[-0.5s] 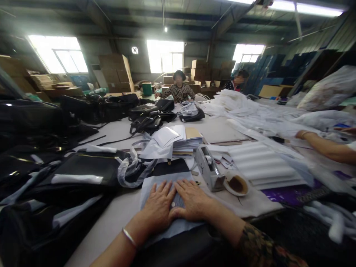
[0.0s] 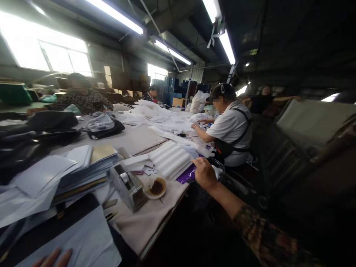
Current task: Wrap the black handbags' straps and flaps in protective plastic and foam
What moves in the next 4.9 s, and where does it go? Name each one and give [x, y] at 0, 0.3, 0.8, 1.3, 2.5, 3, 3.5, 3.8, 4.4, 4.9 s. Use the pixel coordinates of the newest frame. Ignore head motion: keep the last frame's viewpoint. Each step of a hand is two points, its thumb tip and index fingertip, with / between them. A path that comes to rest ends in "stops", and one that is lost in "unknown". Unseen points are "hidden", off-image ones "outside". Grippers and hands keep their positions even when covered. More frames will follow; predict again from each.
black handbag with buckle flap: [75, 241] [75, 241] [75, 241] [75, 241] outside outside outside outside outside outside
small white foam roll: hidden [206, 179] outside outside hidden hidden hidden hidden hidden hidden
right hand: [197, 170]/[190, 162] [208, 177]/[204, 177] [16, 262]/outside outside [42, 235]/[40, 233] outside outside outside outside outside

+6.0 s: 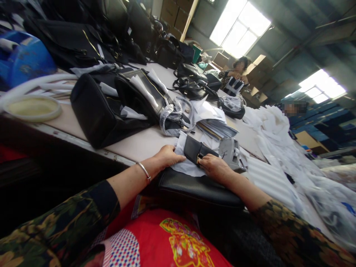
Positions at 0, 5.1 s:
left hand: [187, 159]/[182, 156] [136, 65]/[129, 72]
right hand: [201, 165]/[199, 166] [176, 129]/[170, 137]

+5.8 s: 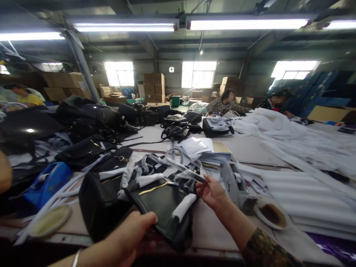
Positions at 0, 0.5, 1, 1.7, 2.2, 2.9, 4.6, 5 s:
black handbag with gold zipper and wrapped straps: [162, 203] [207, 256] [196, 244] [191, 249] [186, 252] outside [193, 243] [199, 258]
left hand: [161, 220]/[161, 223] [206, 209]/[200, 197] [161, 172]/[158, 162] [178, 187]/[178, 183] [199, 183]/[199, 177] [160, 237]/[170, 226] unknown
right hand: [202, 175]/[202, 179] [207, 192]/[207, 196] [190, 176]/[192, 174] [187, 128]/[181, 124] outside/[265, 9] [184, 171]/[176, 149] [189, 182]/[189, 183] [177, 207]/[181, 218]

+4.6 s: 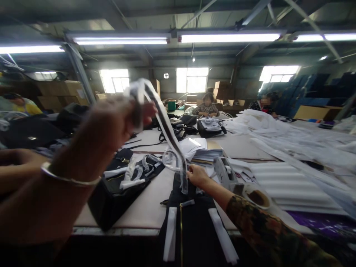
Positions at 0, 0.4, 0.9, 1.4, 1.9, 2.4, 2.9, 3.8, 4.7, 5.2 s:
right hand: [185, 173]/[186, 174] [175, 188]/[178, 198] [179, 193]/[183, 204] [185, 192]/[181, 210] [182, 203]/[183, 210] [178, 216]/[179, 216] [175, 217]/[175, 219] [173, 217]/[173, 219] [183, 219]/[185, 229] [182, 226]/[181, 234]

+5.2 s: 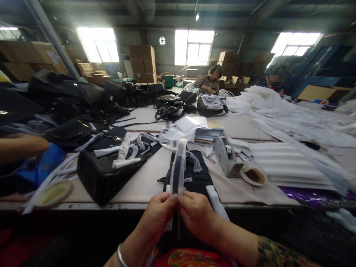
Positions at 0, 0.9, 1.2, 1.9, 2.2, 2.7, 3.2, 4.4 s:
black handbag with gold zipper and wrapped straps: [188, 202] [188, 201] [187, 201] [185, 203] [185, 202] [186, 201] [186, 200] [190, 194]
left hand: [178, 196]/[177, 204] [179, 196]/[179, 204] [177, 208]/[177, 215] [176, 199]/[176, 205] [175, 210]/[182, 212] [172, 198]/[171, 205] [175, 208]/[177, 215] [180, 168]/[183, 168]
right hand: [179, 205]/[177, 212] [181, 204]/[175, 208] [181, 195]/[187, 208] [177, 209]/[175, 213] [180, 195]/[183, 204] [179, 214]/[174, 213] [176, 196]/[180, 202] [181, 189]/[183, 193]

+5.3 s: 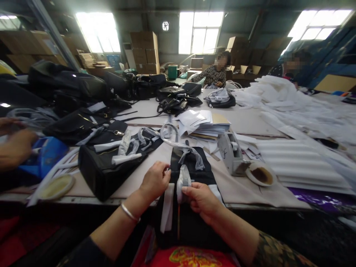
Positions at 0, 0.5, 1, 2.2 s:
left hand: [171, 174]/[173, 172] [169, 201]/[165, 207] [170, 206]/[174, 205] [179, 203]/[180, 202]
right hand: [181, 188]/[186, 191] [179, 190]/[182, 193] [178, 192]/[179, 196] [180, 208]/[175, 212]

